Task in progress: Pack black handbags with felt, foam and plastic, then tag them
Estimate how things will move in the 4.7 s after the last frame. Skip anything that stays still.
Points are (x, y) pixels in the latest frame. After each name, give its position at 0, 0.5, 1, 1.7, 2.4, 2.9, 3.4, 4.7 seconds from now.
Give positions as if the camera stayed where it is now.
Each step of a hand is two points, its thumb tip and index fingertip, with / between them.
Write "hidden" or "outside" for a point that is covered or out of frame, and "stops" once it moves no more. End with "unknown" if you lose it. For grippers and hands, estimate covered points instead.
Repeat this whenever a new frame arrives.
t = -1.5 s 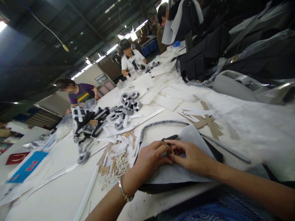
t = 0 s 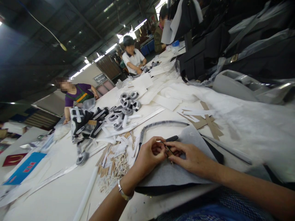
left hand: (165, 151)/(166, 145) (167, 152)/(167, 151) (162, 148)/(163, 150) (164, 153)/(162, 159) (119, 186)/(124, 180) unknown
right hand: (170, 158)/(162, 143) (169, 158)/(163, 145) (170, 158)/(163, 145) (171, 159)/(163, 145) (172, 157)/(163, 144) (170, 155)/(164, 147) (172, 158)/(165, 150) (173, 159)/(164, 151)

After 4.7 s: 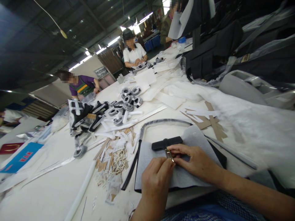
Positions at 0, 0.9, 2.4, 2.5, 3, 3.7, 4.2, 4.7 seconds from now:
left hand: (172, 163)/(175, 164) (170, 162)/(174, 159) outside/(165, 202) (175, 208)/(172, 186) (169, 188)/(177, 177) (170, 189)/(180, 180) (168, 189)/(179, 180) (174, 194)/(180, 180)
right hand: (174, 158)/(166, 150) (174, 159)/(167, 150) (173, 157)/(167, 150) (173, 157)/(167, 150) (174, 159)/(164, 148) (173, 160)/(164, 154) (174, 168)/(167, 164) (173, 164)/(170, 166)

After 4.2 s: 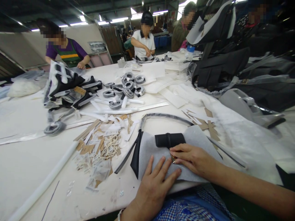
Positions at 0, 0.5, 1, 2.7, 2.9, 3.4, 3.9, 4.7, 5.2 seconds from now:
black handbag with grey felt cover: (175, 157) (174, 157) (175, 156) (174, 154) (175, 157) (171, 156) (172, 157) (167, 153) (168, 153)
white rectangular foam sheet: (172, 98) (172, 98) (172, 98) (173, 98) (180, 106) (169, 159) (172, 157) (173, 155) (178, 152)
left hand: (165, 179)/(180, 171) (173, 183)/(181, 171) (172, 182)/(179, 170) (174, 170)/(181, 166) (176, 173)/(183, 165) (174, 178)/(183, 166) (198, 195)/(191, 167) (177, 164)/(179, 155) (175, 164)/(179, 154)
right hand: (176, 159)/(169, 156) (175, 156)/(171, 158) (173, 154)/(173, 159) (174, 104)/(174, 98) (189, 114)/(182, 105) (193, 168)/(174, 160) (191, 168)/(175, 158) (119, 118)/(119, 114) (127, 112)/(125, 109)

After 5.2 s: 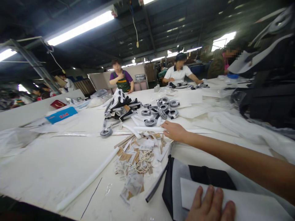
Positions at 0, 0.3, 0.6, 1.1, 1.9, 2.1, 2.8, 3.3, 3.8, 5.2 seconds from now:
black handbag with grey felt cover: (212, 195) (227, 202) (224, 203) (221, 203) (223, 209) (224, 209) (226, 199) (208, 177) (204, 175) (205, 168)
white rectangular foam sheet: (228, 201) (232, 203) (228, 200) (223, 200) (227, 208) (227, 207) (210, 195) (195, 174) (190, 172) (187, 166)
short white foam tube: (150, 130) (195, 164) outside hidden hidden hidden hidden (243, 187) (231, 180) (227, 175)
translucent plastic strip: hidden hidden hidden hidden hidden hidden hidden outside (286, 161) (240, 210)
left hand: (227, 217)/(232, 203) outside/(231, 201) (212, 213)/(233, 200) outside/(234, 204) outside outside (227, 220)/(245, 207) (204, 189)/(214, 172) (197, 184)/(208, 166) (194, 179)/(205, 162)
right hand: (164, 132)/(162, 129) (252, 164)/(234, 154) outside outside outside outside outside/(278, 206) outside outside/(280, 166) (211, 178)/(203, 170)

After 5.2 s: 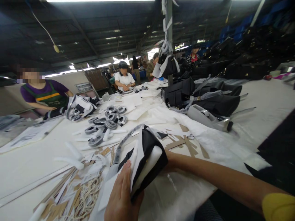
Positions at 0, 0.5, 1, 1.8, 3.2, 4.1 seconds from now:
black handbag with grey felt cover: (135, 169) (132, 166) (139, 174) (147, 180) (150, 182) (149, 183)
white rectangular foam sheet: (118, 179) (115, 175) (136, 172) (149, 180) stops
short white foam tube: (148, 165) (145, 159) hidden hidden hidden hidden
translucent plastic strip: (170, 181) (169, 188) (163, 165) (155, 138) (162, 138) (184, 200)
left hand: (131, 185)/(128, 166) (130, 180)/(125, 160) (140, 183)/(151, 164) (166, 188)/(168, 173) (169, 192)/(170, 175) (165, 191)/(170, 174)
right hand: (152, 168)/(146, 164) (159, 155)/(152, 150) unknown

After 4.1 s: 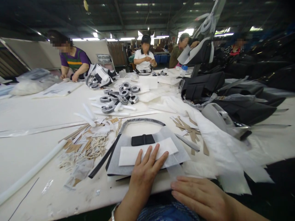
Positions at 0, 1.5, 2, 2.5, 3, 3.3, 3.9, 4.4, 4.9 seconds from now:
translucent plastic strip: (176, 172) (177, 156) (181, 167) (181, 184) (190, 193) (196, 201) (199, 202) (187, 196) (194, 205)
left hand: (158, 163)/(167, 153) (166, 160)/(168, 150) (165, 160)/(168, 149) (166, 160)/(168, 148) (164, 159)/(168, 148) (164, 160)/(168, 148) (164, 161)/(168, 149) (164, 162)/(170, 151) (166, 169)/(171, 153)
right hand: (190, 205)/(175, 196) (187, 162)/(181, 153) (197, 172)/(189, 167) (203, 211)/(187, 201) unknown

